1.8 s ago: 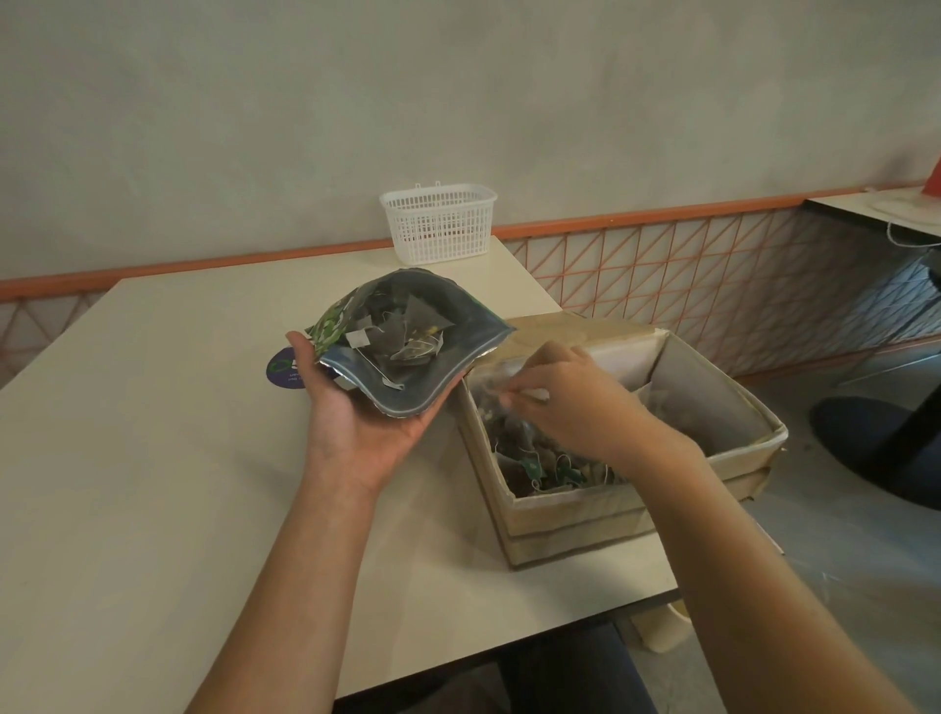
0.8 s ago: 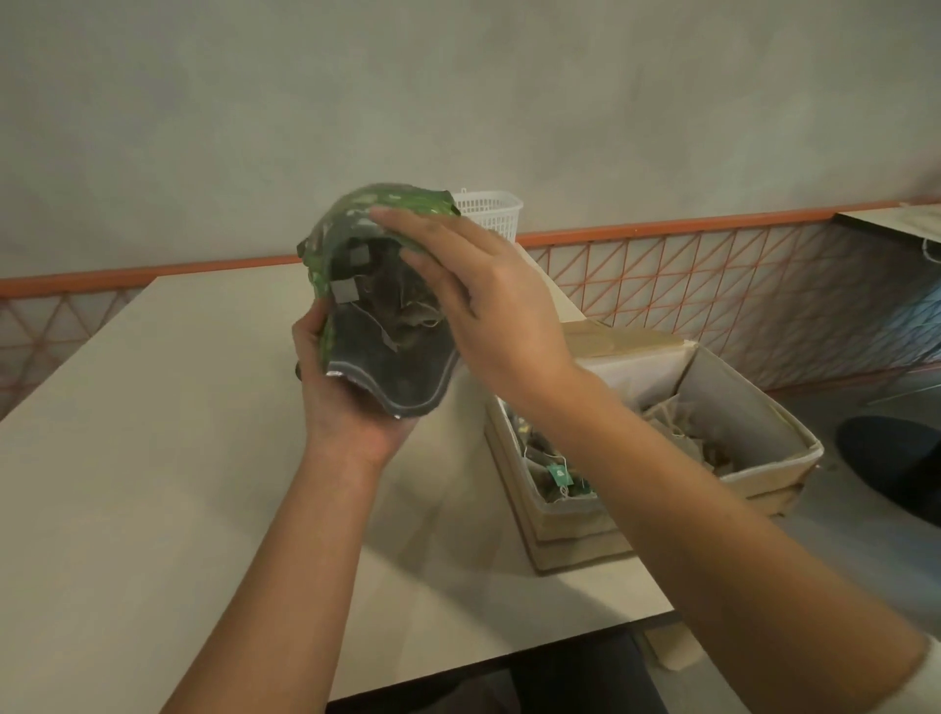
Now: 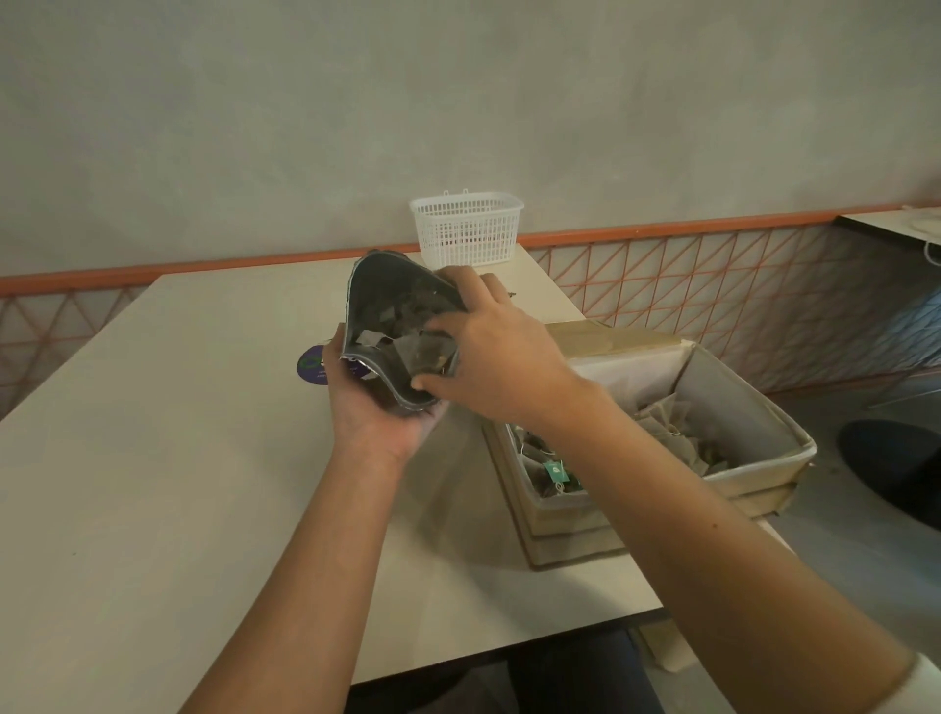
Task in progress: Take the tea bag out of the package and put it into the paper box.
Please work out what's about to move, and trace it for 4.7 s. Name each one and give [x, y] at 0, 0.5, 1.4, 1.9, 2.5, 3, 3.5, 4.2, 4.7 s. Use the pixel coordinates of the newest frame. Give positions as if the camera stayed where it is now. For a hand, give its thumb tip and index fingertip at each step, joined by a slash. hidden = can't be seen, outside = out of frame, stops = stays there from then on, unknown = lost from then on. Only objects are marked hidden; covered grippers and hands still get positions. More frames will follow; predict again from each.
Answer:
green foil tea pouch: [397, 327] [421, 333] [440, 335] [417, 326] [422, 336] [437, 342] [439, 343] [426, 342] [422, 338]
pyramid tea bag: [422, 352] [492, 301] [548, 457] hidden hidden hidden hidden hidden hidden
pyramid tea bag: hidden hidden [420, 364] [427, 366] [437, 369] [536, 300] [550, 452] hidden hidden
pyramid tea bag with green tag: hidden hidden hidden hidden hidden [448, 374] [447, 374] [452, 374] [445, 355]
left hand: [355, 323]/[408, 315] [372, 323]/[429, 316] [383, 321]/[434, 313] [377, 332]/[434, 324] [372, 328]/[429, 318] [374, 327]/[427, 313] [376, 328]/[429, 314] stops
right hand: [414, 376]/[428, 328] [475, 315]/[491, 307] [522, 436]/[519, 435] [430, 369]/[402, 326] [442, 356]/[432, 343] [545, 286]/[535, 290] [519, 411]/[519, 407] [455, 374]/[434, 349] [462, 327]/[449, 326]

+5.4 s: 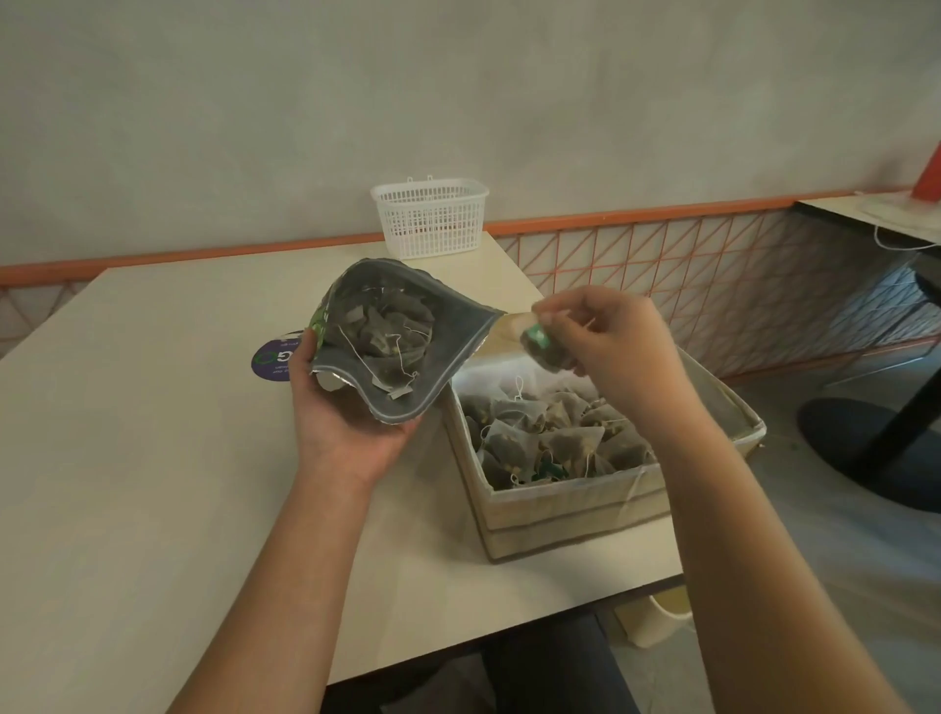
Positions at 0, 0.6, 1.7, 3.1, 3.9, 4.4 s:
green foil tea pouch: [393, 337] [394, 339] [368, 336] [391, 340] [380, 342] [378, 336]
pyramid tea bag with green tag: [545, 345] [544, 426] hidden hidden hidden hidden
pyramid tea bag: hidden hidden [379, 348] [566, 454] hidden hidden
right hand: [549, 314]/[538, 312] [523, 380]/[514, 380] [379, 361]/[375, 345] [532, 424]/[540, 430] [415, 349]/[403, 346] [349, 345]/[359, 356]

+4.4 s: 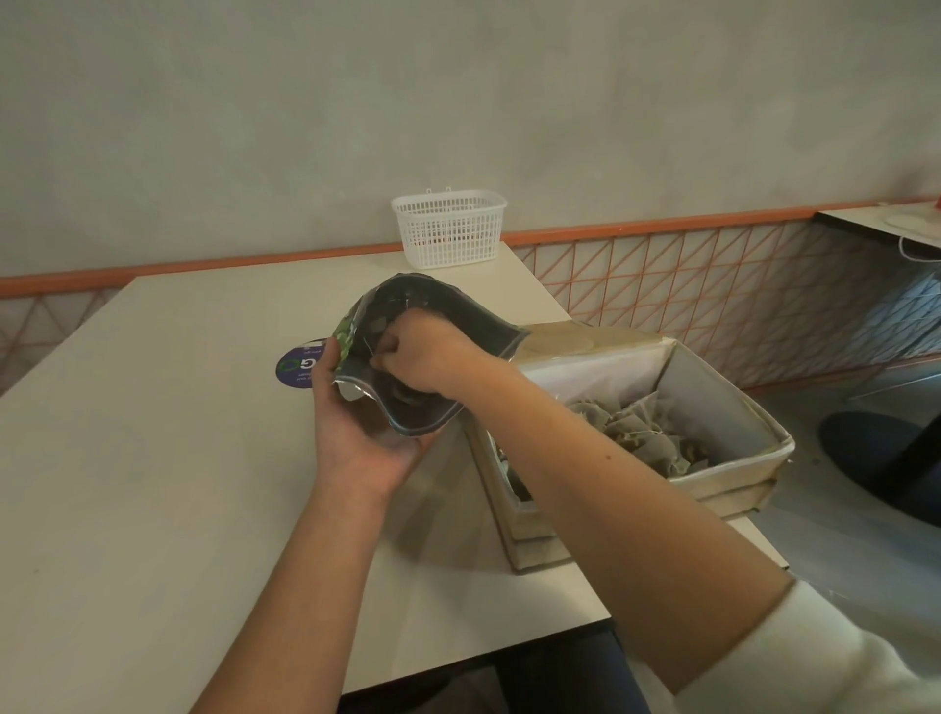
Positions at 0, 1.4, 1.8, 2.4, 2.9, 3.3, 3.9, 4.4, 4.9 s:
green foil tea pouch: [404, 346] [418, 347] [408, 351] [404, 346] [406, 346] [420, 344] [416, 348] [390, 348] [389, 360]
pyramid tea bag: [385, 347] [564, 440] stops
pyramid tea bag: hidden hidden hidden hidden [458, 325] [597, 336] [597, 435] hidden hidden
left hand: [347, 334]/[404, 322] [359, 338]/[413, 325] [353, 339]/[416, 327] [348, 335]/[403, 327] [348, 335]/[406, 326] [346, 329]/[415, 320] [344, 338]/[401, 320] [332, 340]/[408, 338] [326, 338]/[406, 326]
right hand: [374, 354]/[384, 365] [579, 400]/[567, 396] [458, 370]/[448, 363] [413, 383]/[404, 384] [436, 336]/[453, 325] [565, 330]/[580, 313] [566, 398]/[547, 391] [420, 361]/[386, 352] [412, 391]/[410, 384]

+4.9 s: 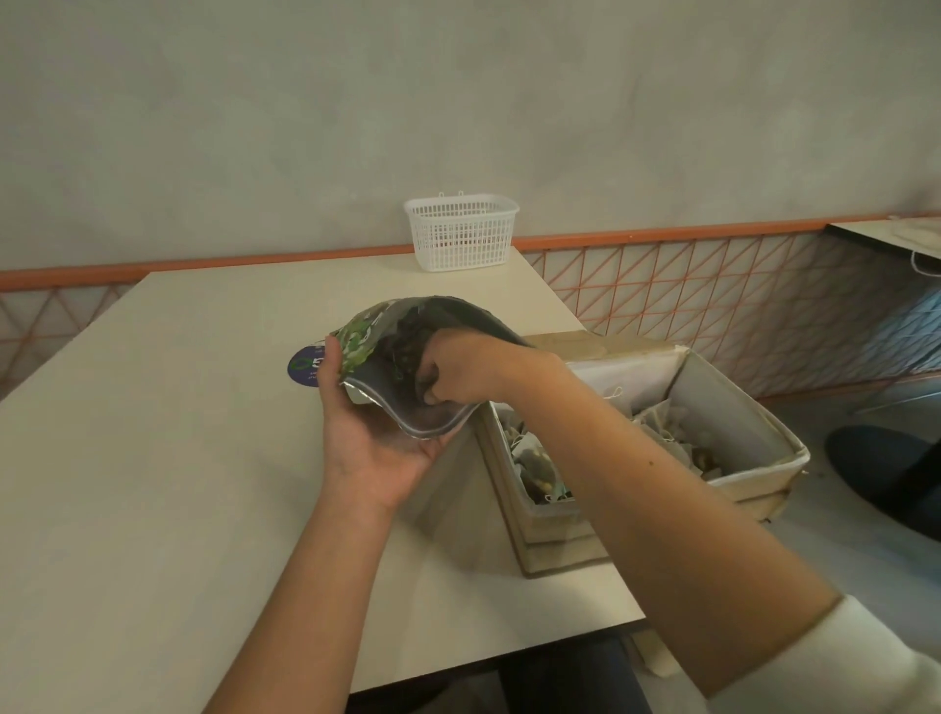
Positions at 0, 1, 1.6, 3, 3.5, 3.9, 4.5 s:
green foil tea pouch: [404, 361] [435, 348] [433, 351] [410, 315] [407, 332] [415, 342] [439, 344]
pyramid tea bag: [425, 383] [621, 361] [616, 439] hidden hidden hidden hidden
pyramid tea bag: hidden hidden hidden hidden [455, 348] [473, 349] [639, 331]
left hand: [344, 337]/[422, 328] [364, 336]/[432, 330] [365, 337]/[436, 330] [363, 305]/[419, 298] [357, 320]/[416, 309] [364, 329]/[417, 318] [379, 334]/[421, 311]
right hand: [425, 393]/[423, 385] [594, 367]/[615, 363] [575, 400]/[575, 406] [445, 269]/[416, 221] [427, 350]/[450, 339] [451, 357]/[465, 348] [639, 327]/[657, 319]

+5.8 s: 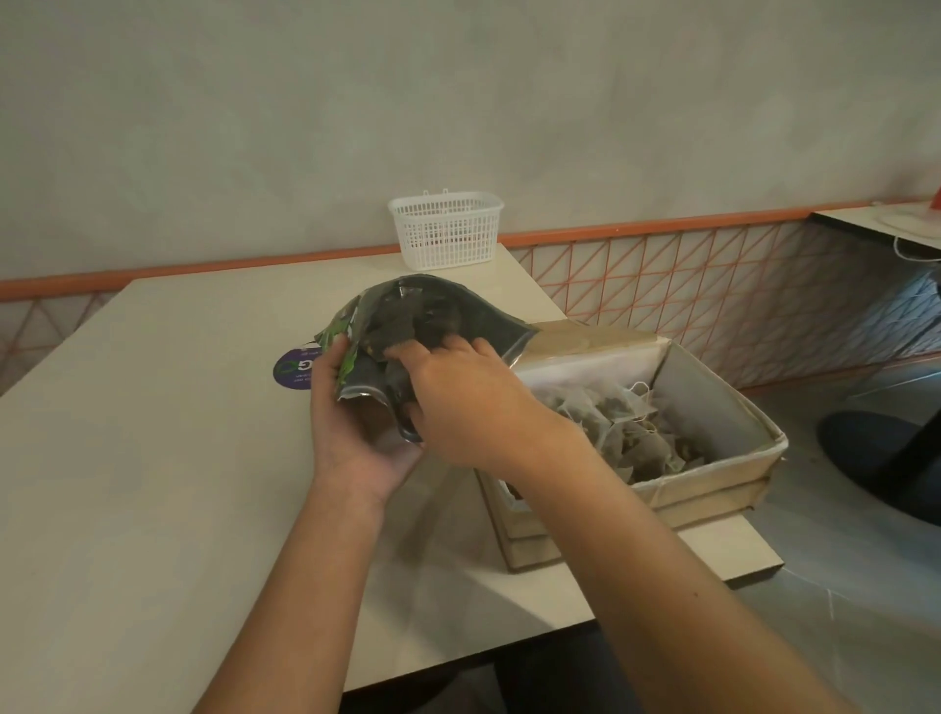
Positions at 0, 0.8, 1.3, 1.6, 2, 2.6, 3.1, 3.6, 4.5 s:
green foil tea pouch: [412, 339] [424, 347] [432, 343] [432, 343] [434, 342] [411, 338] [411, 338] [435, 335] [442, 332]
pyramid tea bag with white tag: [400, 383] [528, 338] [661, 310] [639, 366] [634, 404] [632, 407] [632, 407] [632, 407] hidden
pyramid tea bag: hidden hidden hidden hidden hidden hidden [433, 346] [593, 294] [637, 437]
left hand: [351, 335]/[403, 327] [365, 324]/[409, 306] [370, 326]/[405, 303] [371, 327]/[408, 306] [370, 327]/[412, 306] [368, 328]/[413, 319] [364, 322]/[406, 316] [371, 320]/[405, 308] [381, 318]/[423, 304]
right hand: [404, 395]/[387, 339] [503, 343]/[518, 331] [656, 308]/[658, 290] [624, 348]/[635, 342] [603, 376]/[598, 373] [414, 358]/[375, 314] [419, 347]/[417, 331] [576, 296]/[587, 289] [611, 421]/[598, 413]

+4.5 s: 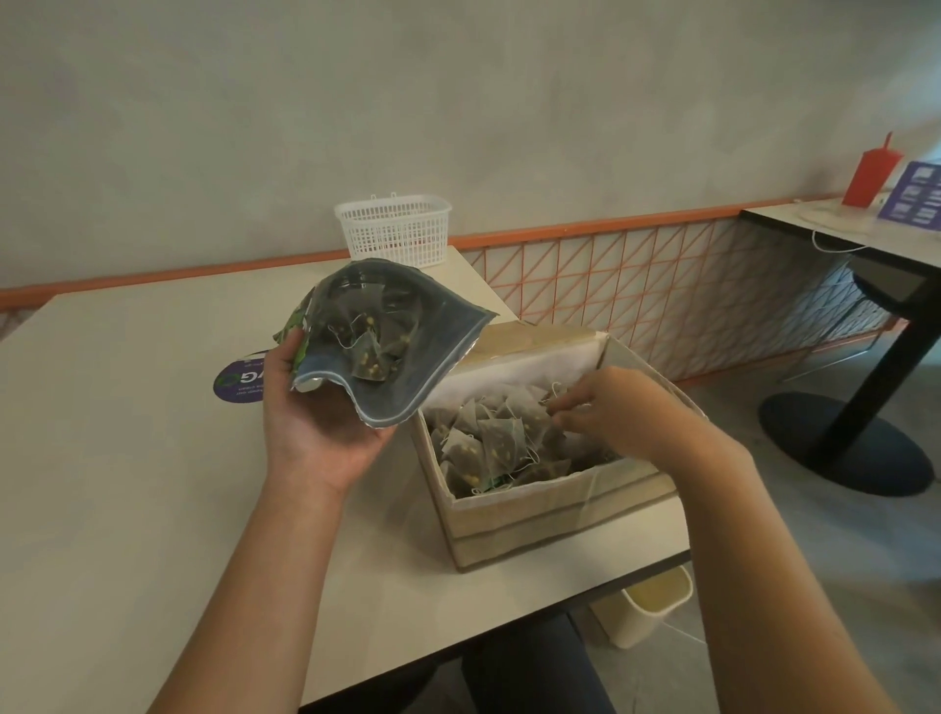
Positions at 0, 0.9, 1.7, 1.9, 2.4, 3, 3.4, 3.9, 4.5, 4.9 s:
green foil tea pouch: [379, 337] [354, 346] [374, 340] [381, 338] [384, 337] [359, 336] [356, 341] [357, 342] [387, 335] [389, 336]
pyramid tea bag: hidden [366, 361] [478, 316] [539, 315] [581, 423] hidden hidden hidden hidden hidden
pyramid tea bag: hidden hidden hidden hidden hidden hidden hidden [406, 355] [546, 367] [596, 425]
left hand: [314, 325]/[358, 309] [299, 331]/[341, 324] [308, 325]/[348, 318] [311, 324]/[352, 318] [313, 325]/[356, 313] [311, 329]/[358, 322] [309, 326]/[354, 325] [313, 326]/[360, 323] [320, 324]/[365, 316] [319, 324]/[365, 316]
right hand: [553, 416]/[541, 409] [366, 373]/[355, 347] [467, 323]/[457, 265] [526, 316]/[526, 297] [555, 427]/[552, 419] [374, 358]/[364, 346] [377, 358]/[387, 334] [404, 362]/[400, 359] [544, 347]/[543, 349] [571, 419]/[573, 411]

